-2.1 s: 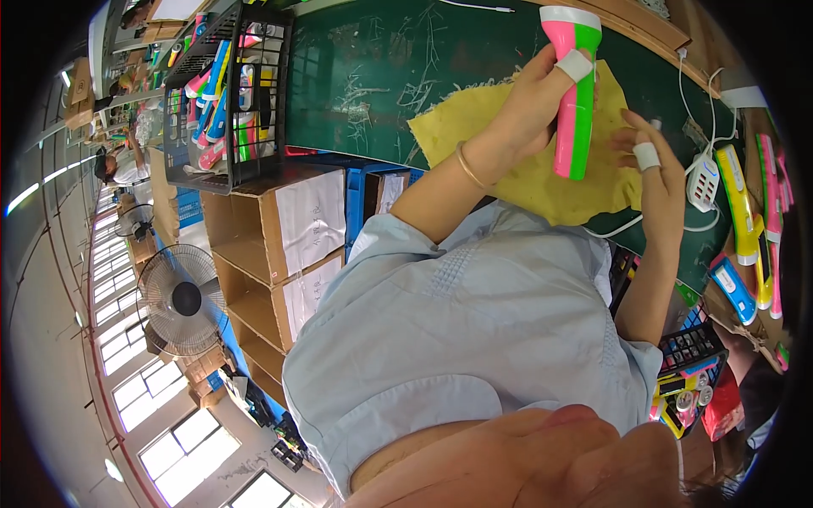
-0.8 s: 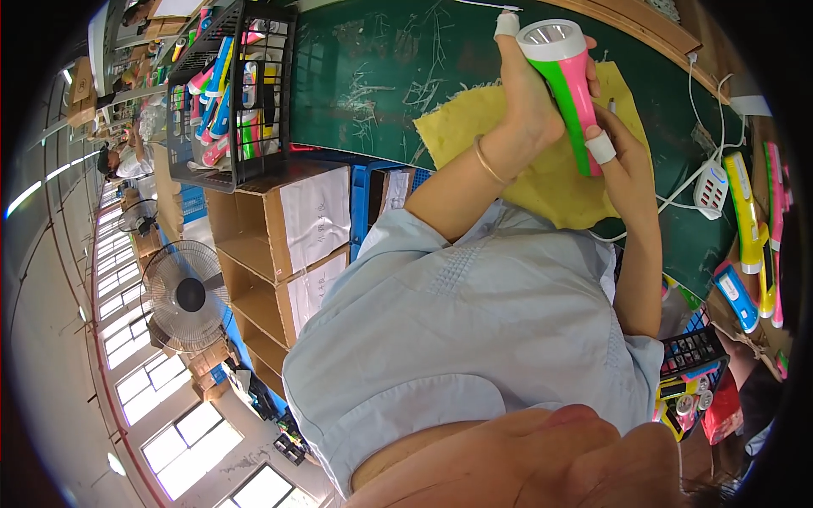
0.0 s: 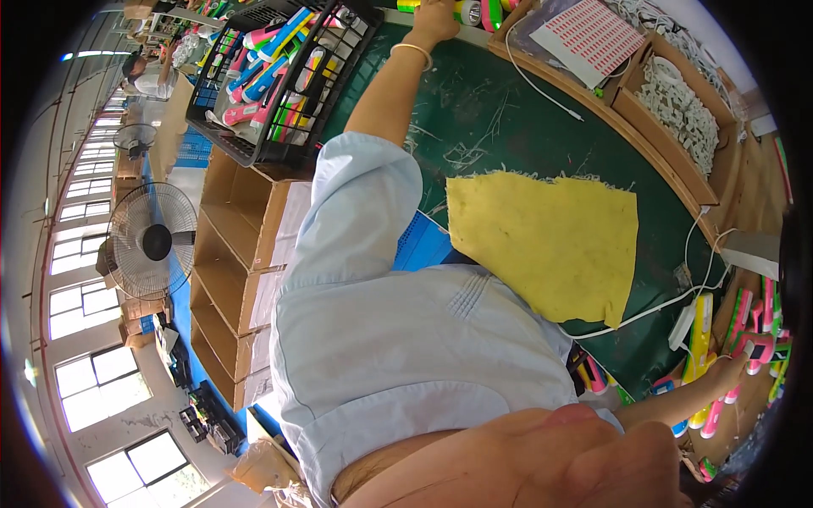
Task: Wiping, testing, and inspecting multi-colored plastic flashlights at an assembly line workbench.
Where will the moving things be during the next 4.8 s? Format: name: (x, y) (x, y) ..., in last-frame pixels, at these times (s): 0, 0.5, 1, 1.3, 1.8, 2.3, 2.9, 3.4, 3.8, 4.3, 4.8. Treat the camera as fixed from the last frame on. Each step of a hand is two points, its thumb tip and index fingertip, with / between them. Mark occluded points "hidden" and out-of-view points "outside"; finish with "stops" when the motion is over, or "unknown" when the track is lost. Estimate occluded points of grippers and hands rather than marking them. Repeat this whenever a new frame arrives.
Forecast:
yellow and green flashlight: (460, 11) (499, 19) (665, 337) (612, 220) (607, 228) (620, 186) (617, 132) (614, 202) (615, 193) (611, 258) (587, 222)
white charging cable: (635, 317) (635, 317) (638, 325) (640, 329) (639, 336) (592, 330) (590, 332) (589, 336) (640, 319) (638, 327) (637, 341)
left hand: (445, 16)/outside (468, 1)/outside (611, 210)/(635, 200) (626, 244)/(631, 209) (629, 203)/(636, 217) (638, 195)/(644, 178) (633, 155)/(615, 123) (647, 193)/(640, 179) (612, 135)/(643, 171) (593, 286)/(630, 243) (611, 226)/(616, 198)
right hand: (748, 339)/(744, 332) (666, 297)/(671, 269) (616, 282)/(627, 271) (588, 269)/(614, 255) (601, 279)/(606, 264) (636, 288)/(636, 264) (632, 263)/(635, 254) (635, 246)/(632, 225) (576, 284)/(587, 266) (562, 272)/(611, 249) (608, 280)/(602, 269)

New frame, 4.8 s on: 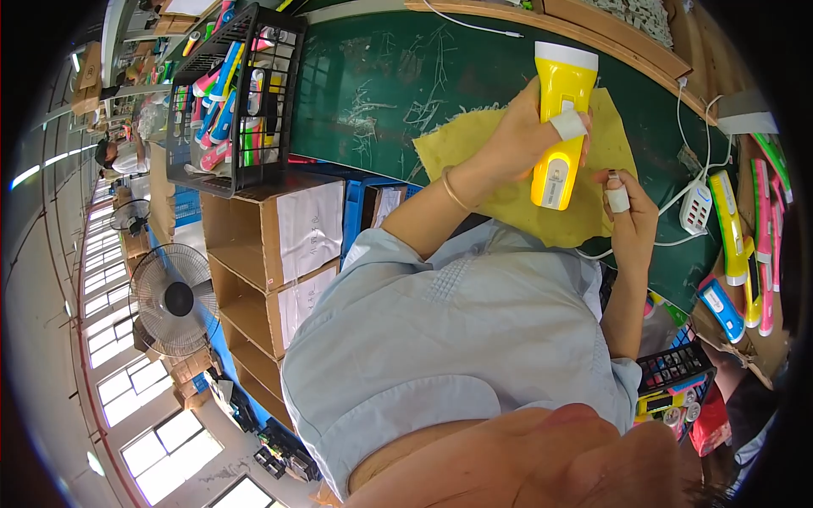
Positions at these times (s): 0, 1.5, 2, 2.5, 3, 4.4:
yellow and green flashlight: (560, 127) (545, 109) (575, 125) (569, 108) (560, 107) hidden
white charging cable: (666, 244) (598, 257) (653, 211) (658, 217) (658, 213) (656, 223)
left hand: (585, 120)/(582, 94) (553, 74)/(564, 75) (536, 50)/(562, 80) (501, 35)/(572, 53) (504, 46)/(575, 67) (593, 157)/(602, 138)
right hand: (611, 185)/(601, 176) (617, 174)/(601, 135) (568, 144)/(558, 130) (559, 151)/(577, 135) (566, 153)/(582, 128) (581, 173)/(588, 147)

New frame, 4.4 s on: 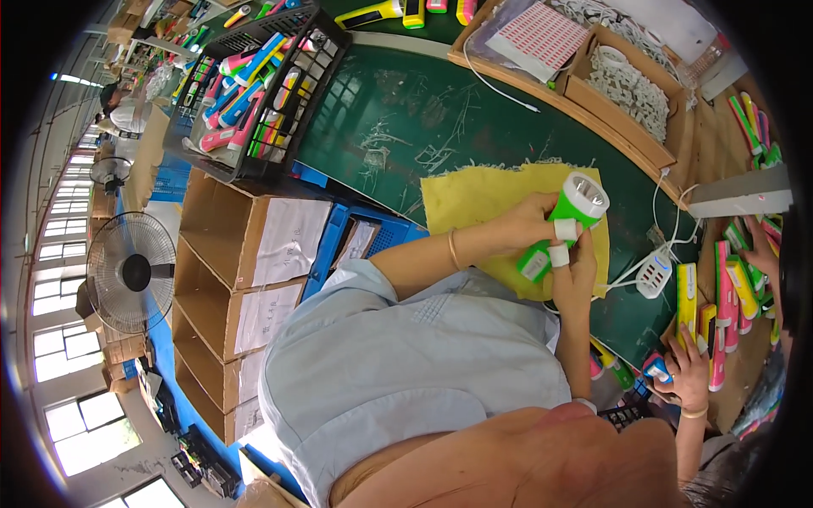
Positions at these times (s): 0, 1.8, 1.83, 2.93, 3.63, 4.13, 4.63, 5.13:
pink and green flashlight: (560, 229) (575, 168) (574, 172) (576, 195) (574, 189) (550, 169) (581, 188) (723, 289)
white charging cable: (620, 284) (625, 275) (623, 276) (576, 308) (574, 307) (578, 303) (623, 274) (577, 307)
left hand: (576, 224)/(585, 210) (569, 119)/(598, 148) (558, 110)/(598, 146) (589, 212)/(595, 164) (581, 214)/(575, 166) (578, 171)/(566, 151) (578, 130)/(590, 161) (465, 24)/(444, 15)
right hand: (563, 236)/(572, 216) (562, 259)/(564, 239) (551, 267)/(553, 248) (614, 238)/(598, 235) (592, 206)/(590, 200) (630, 235)/(631, 208) (571, 200)/(565, 185) (710, 296)/(709, 278)

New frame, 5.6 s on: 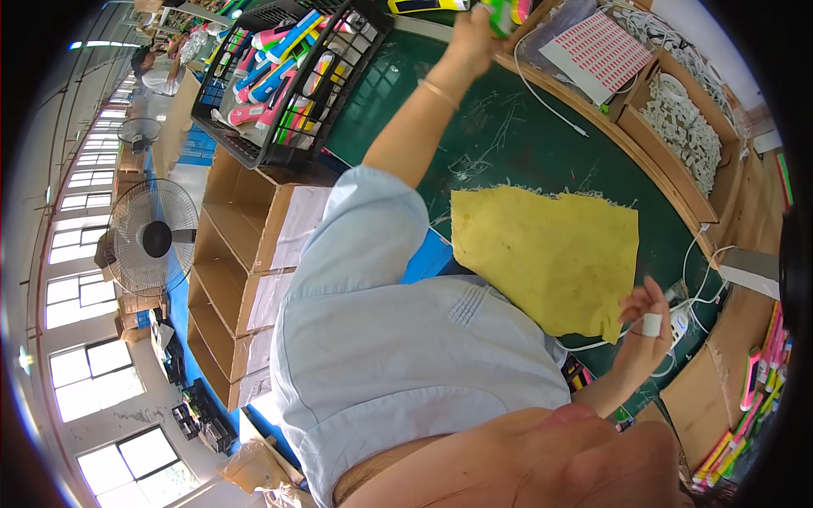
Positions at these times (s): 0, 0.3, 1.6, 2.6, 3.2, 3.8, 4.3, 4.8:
green and yellow flashlight: (498, 13) (654, 375) (624, 222) (620, 240) (590, 219) (600, 229) (603, 255) (604, 244)
white charging cable: (592, 345) (592, 345) (637, 359) (587, 352) (613, 333) (576, 351) (586, 353) (584, 351)
left hand: (504, 15)/(507, 18) (589, 278)/(602, 281) (645, 207)/(647, 198) (641, 211)/(648, 222) (574, 137)/(621, 180) (624, 231)/(626, 205) (611, 281)/(632, 215) (602, 273)/(616, 219)
right hand: (659, 306)/(652, 280) (642, 300)/(655, 289) (613, 300)/(613, 288) (602, 292)/(609, 282) (535, 337)/(533, 329) (619, 287)/(613, 277) (636, 290)/(625, 280) (622, 271)/(619, 268)

